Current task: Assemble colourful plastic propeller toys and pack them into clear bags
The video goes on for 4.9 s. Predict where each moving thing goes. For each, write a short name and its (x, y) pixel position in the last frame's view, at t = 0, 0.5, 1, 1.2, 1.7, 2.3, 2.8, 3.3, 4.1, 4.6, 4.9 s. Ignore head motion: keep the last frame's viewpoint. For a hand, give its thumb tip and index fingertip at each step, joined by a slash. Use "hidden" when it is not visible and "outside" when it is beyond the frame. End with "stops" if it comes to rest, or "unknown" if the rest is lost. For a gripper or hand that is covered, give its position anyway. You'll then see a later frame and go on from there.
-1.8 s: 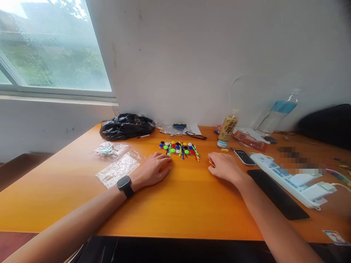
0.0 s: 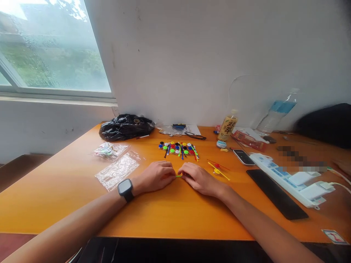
green propeller blade: (179, 176) (176, 171) (161, 148) (161, 151) (160, 153) (159, 153) (156, 157) (163, 163) (177, 173) stops
green round propeller hub: (165, 148) (165, 148) (165, 148) (165, 148) (165, 148) (164, 149) (162, 154) (171, 170) (171, 170) (176, 175) (176, 173)
left hand: (175, 176)/(175, 179) (174, 173)/(170, 176) (158, 156)/(160, 153) (157, 158)/(160, 155) (157, 158)/(158, 157) (155, 159)/(156, 160) (150, 162)/(150, 163) (153, 168)/(153, 172) (168, 177)/(169, 177) (177, 176)/(176, 176) (177, 175)/(177, 174)
right hand: (184, 175)/(180, 177) (185, 169)/(180, 169) (186, 165)/(184, 168) (185, 166)/(184, 169) (185, 167)/(185, 171) (185, 168)/(185, 172) (185, 169)/(185, 173) (184, 169)/(184, 172) (182, 174)/(183, 173) (181, 174)/(182, 174) (180, 172)/(181, 173)

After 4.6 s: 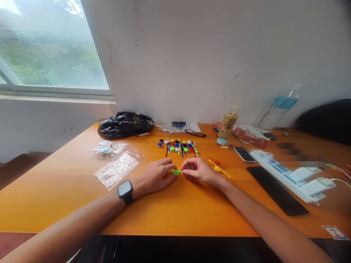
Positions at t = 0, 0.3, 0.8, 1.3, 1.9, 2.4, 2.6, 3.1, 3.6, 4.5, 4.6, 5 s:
left hand: (177, 173)/(176, 174) (177, 173)/(177, 172) (176, 173)/(176, 175) (177, 172)/(173, 178) (177, 172)/(173, 178) (178, 172)/(177, 171) (177, 170)/(177, 173) (180, 170)/(176, 174) (168, 153)/(170, 155) (162, 159)/(161, 163) (161, 158)/(159, 161) (159, 157)/(159, 159)
right hand: (181, 171)/(182, 172) (180, 170)/(181, 171) (181, 166)/(183, 168) (183, 159)/(185, 165) (183, 161)/(185, 166) (180, 169)/(180, 170) (180, 169)/(180, 170) (179, 170)/(180, 171) (189, 153)/(184, 162) (186, 158)/(186, 164) stops

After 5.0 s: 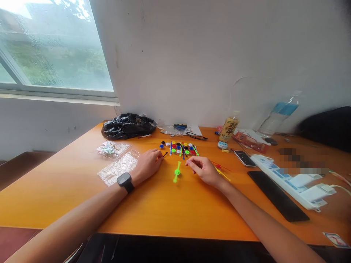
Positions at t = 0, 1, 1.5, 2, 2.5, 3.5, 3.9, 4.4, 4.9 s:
green propeller blade: (178, 172) (178, 172) (178, 172) (178, 172) (178, 172) (179, 174) (198, 169) (206, 167) (213, 166)
green round propeller hub: (178, 172) (178, 172) (178, 172) (178, 172) (178, 172) (180, 174) (200, 171) (207, 168) (213, 166)
black propeller blade: (164, 156) (153, 147) (157, 150) (156, 148) (158, 145) (155, 146) (157, 149) (168, 160) (178, 168)
black round propeller hub: (163, 143) (163, 143) (163, 143) (163, 143) (163, 142) (161, 147) (161, 149) (167, 162) (178, 170)
left hand: (160, 159)/(161, 160) (150, 150)/(154, 150) (152, 152)/(157, 151) (151, 150)/(156, 150) (156, 153)/(160, 148) (153, 147)/(153, 150) (157, 151)/(157, 152) (166, 162)/(166, 166) (173, 173)/(180, 174)
right hand: (187, 162)/(187, 168) (186, 164)/(186, 171) (185, 165)/(186, 173) (185, 165)/(187, 172) (185, 165)/(187, 172) (183, 174)/(179, 175) (200, 169)/(202, 171) (200, 162)/(197, 163) (184, 168)/(180, 170)

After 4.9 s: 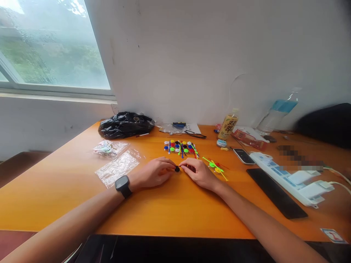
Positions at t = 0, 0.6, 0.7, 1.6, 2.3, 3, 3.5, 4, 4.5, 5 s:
black propeller blade: (177, 167) (177, 168) (177, 168) (177, 170) (177, 170) (177, 170) (177, 170) (177, 170) (189, 167) (213, 163)
black round propeller hub: (177, 169) (177, 169) (177, 170) (177, 170) (177, 170) (177, 170) (177, 170) (177, 170) (190, 168) (203, 165)
left hand: (172, 172)/(179, 172) (173, 173)/(180, 172) (174, 173)/(178, 173) (170, 164)/(175, 149) (166, 158)/(170, 154) (169, 160)/(172, 151) (168, 157)/(170, 149) (164, 156)/(167, 141) (169, 153)/(171, 146) (169, 156)/(171, 142)
right hand: (183, 167)/(179, 168) (182, 169)/(179, 170) (181, 168)/(179, 170) (197, 148)/(193, 160) (192, 160)/(192, 172) (191, 157)/(190, 167) (181, 166)/(181, 152) (177, 180)/(176, 154) (189, 168)/(185, 170) (213, 166)/(210, 165)

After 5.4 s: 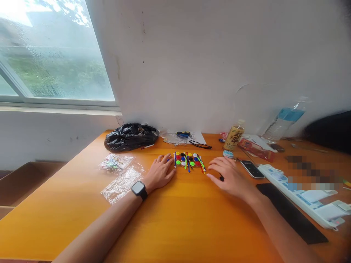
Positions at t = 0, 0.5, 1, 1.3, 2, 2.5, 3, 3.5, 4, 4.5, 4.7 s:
white round propeller hub: (172, 155) (172, 155) (172, 155) (172, 155) (172, 155) (172, 155) (172, 155) (177, 167) (184, 182) stops
white propeller blade: (173, 160) (173, 160) (173, 160) (173, 160) (173, 160) (167, 159) (167, 159) (173, 160) (184, 179) stops
left hand: (176, 169)/(178, 160) (173, 168)/(176, 161) (168, 162)/(168, 156) (170, 163)/(171, 157) (169, 165)/(173, 164) (167, 165)/(169, 166) (167, 162)/(170, 160) (174, 162)/(175, 163) (185, 182)/(186, 182) stops
right hand: (209, 173)/(208, 171) (197, 171)/(198, 175) (194, 175)/(197, 181) (194, 176)/(197, 181) (193, 177)/(198, 183) (193, 178)/(199, 184) (187, 186)/(182, 181) (185, 191)/(180, 185) (187, 179)/(185, 180) (189, 179)/(188, 176) (189, 179)/(188, 178)

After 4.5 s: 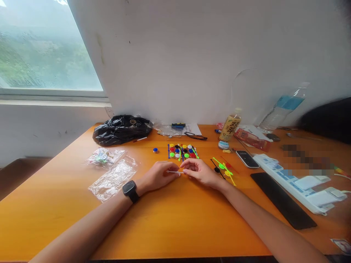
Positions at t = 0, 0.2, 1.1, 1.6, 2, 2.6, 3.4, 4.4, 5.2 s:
white round propeller hub: (178, 174) (177, 175) (177, 175) (177, 175) (177, 175) (177, 175) (177, 175) (177, 175) (185, 178)
white propeller blade: (175, 172) (177, 174) (181, 172) (178, 175) (178, 175) (178, 175) (178, 175) (178, 175) (184, 175)
blue propeller blade: (169, 151) (169, 151) (169, 151) (169, 151) (169, 151) (169, 151) (169, 151) (163, 151) (159, 161)
left hand: (179, 174)/(179, 174) (178, 175)/(178, 176) (179, 176)/(177, 178) (171, 165)/(174, 158) (170, 173)/(182, 165) (177, 168)/(179, 165) (161, 158)/(164, 150) (164, 157)/(165, 156) (161, 161)/(160, 164)
right hand: (182, 171)/(181, 168) (182, 171)/(181, 170) (184, 162)/(185, 165) (184, 162)/(184, 162) (186, 161)/(186, 164) (186, 159)/(185, 162) (186, 164)/(187, 168) (185, 167)/(184, 171) (188, 180)/(187, 184)

